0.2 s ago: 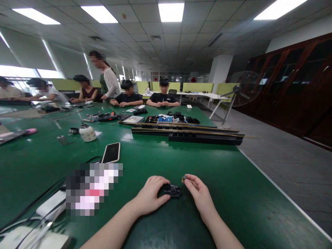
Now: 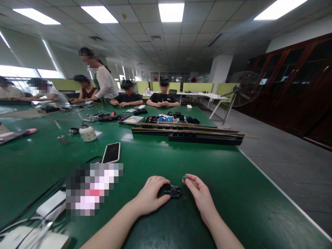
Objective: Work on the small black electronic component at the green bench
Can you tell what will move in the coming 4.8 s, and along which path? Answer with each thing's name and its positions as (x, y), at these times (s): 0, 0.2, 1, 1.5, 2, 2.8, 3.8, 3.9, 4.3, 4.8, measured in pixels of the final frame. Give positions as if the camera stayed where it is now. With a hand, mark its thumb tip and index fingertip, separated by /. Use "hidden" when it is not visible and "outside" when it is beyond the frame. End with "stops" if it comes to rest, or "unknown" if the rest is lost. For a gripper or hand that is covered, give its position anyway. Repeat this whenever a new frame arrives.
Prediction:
small grey scroll wheel: (185, 177) (185, 177) (181, 181) (174, 192) (174, 193) (175, 193) (174, 194) (174, 194) (173, 189) (173, 188)
left hand: (168, 197)/(171, 185) (168, 197)/(171, 186) (168, 197)/(172, 186) (169, 197)/(170, 186) (169, 198)/(171, 187) (169, 198)/(170, 187) (169, 197)/(172, 186) (169, 197)/(172, 185) (166, 191)/(171, 179) (165, 189)/(171, 180)
right hand: (186, 179)/(184, 176) (186, 179)/(184, 176) (181, 184)/(181, 179) (175, 196)/(172, 191) (175, 196)/(171, 191) (177, 197)/(172, 192) (177, 199)/(173, 194) (177, 199)/(173, 190) (178, 195)/(175, 181) (178, 194)/(175, 182)

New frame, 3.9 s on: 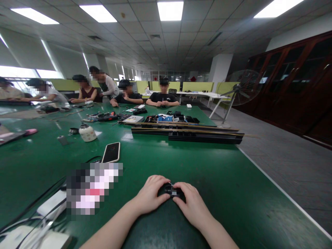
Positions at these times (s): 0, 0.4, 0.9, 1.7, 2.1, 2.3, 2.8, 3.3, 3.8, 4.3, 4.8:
small grey scroll wheel: (174, 193) (173, 189) (173, 187) (173, 187) (173, 187) (173, 188) (173, 187) (173, 191) (173, 192) (176, 186) (180, 182)
left hand: (169, 196)/(171, 184) (166, 191)/(170, 179) (164, 188)/(170, 179) (167, 192)/(170, 178) (167, 192)/(170, 178) (168, 193)/(170, 179) (169, 194)/(170, 183) stops
right hand: (177, 198)/(173, 190) (178, 194)/(175, 180) (178, 193)/(175, 181) (178, 191)/(174, 181) (178, 192)/(175, 181) (178, 192)/(175, 181) (177, 194)/(175, 182) (174, 197)/(171, 189) (175, 197)/(172, 192) (178, 190)/(177, 185) (180, 184)/(180, 179)

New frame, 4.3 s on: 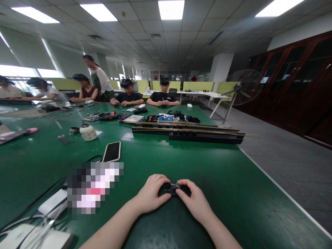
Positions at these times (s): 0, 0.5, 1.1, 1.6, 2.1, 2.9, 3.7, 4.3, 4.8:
small grey scroll wheel: (177, 186) (181, 182) (183, 179) (185, 176) (186, 175) (186, 176) (175, 192) stops
right hand: (179, 189)/(177, 185) (181, 184)/(181, 178) (183, 180)/(183, 176) (186, 177)/(187, 175) (187, 177)/(188, 174) (186, 177)/(187, 174) (176, 195)/(172, 190) (177, 197)/(175, 182) (177, 195)/(175, 183)

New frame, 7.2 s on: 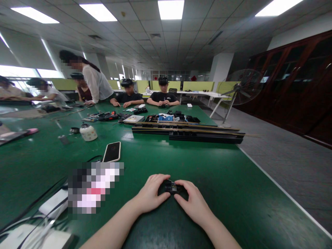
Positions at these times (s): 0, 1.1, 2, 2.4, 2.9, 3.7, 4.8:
small grey scroll wheel: (174, 188) (176, 190) (180, 182) (183, 179) (184, 177) (191, 173) (181, 179)
left hand: (167, 194)/(171, 178) (170, 197)/(172, 185) stops
right hand: (178, 194)/(174, 184) (177, 194)/(174, 189) (181, 185)/(180, 179) (182, 182)/(182, 176) (185, 179)/(185, 175) (192, 173)/(190, 171) (181, 182)/(181, 178)

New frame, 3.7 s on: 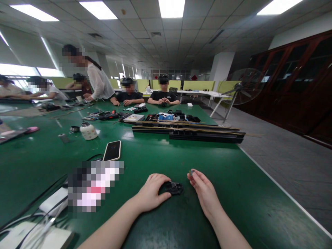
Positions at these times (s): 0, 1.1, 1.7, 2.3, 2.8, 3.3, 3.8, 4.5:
small grey scroll wheel: (191, 172) (182, 178) (176, 189) (176, 190) (175, 189) stops
left hand: (169, 195)/(172, 184) (169, 196)/(172, 183) (170, 195)/(172, 184) (170, 194)/(173, 180) (168, 192)/(172, 178) (168, 190)/(172, 178) stops
right hand: (193, 172)/(191, 170) (182, 181)/(181, 177) (176, 193)/(173, 188) (178, 196)/(174, 187) (178, 195)/(175, 184) (178, 195)/(175, 184) (177, 194)/(175, 183) (179, 192)/(175, 181)

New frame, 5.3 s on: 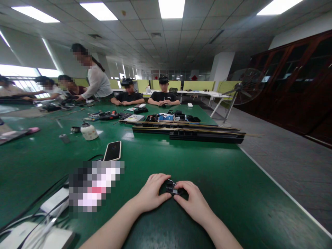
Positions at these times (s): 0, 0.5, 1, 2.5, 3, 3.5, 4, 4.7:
small grey scroll wheel: (175, 191) (175, 190) (179, 184) (187, 174) (188, 174) (188, 174) (185, 176) (175, 189)
right hand: (177, 196)/(174, 191) (177, 194)/(175, 190) (179, 187)/(178, 183) (188, 175)/(188, 173) (190, 174)/(189, 172) (190, 174)/(189, 172) (185, 177)/(185, 173) (176, 193)/(172, 189)

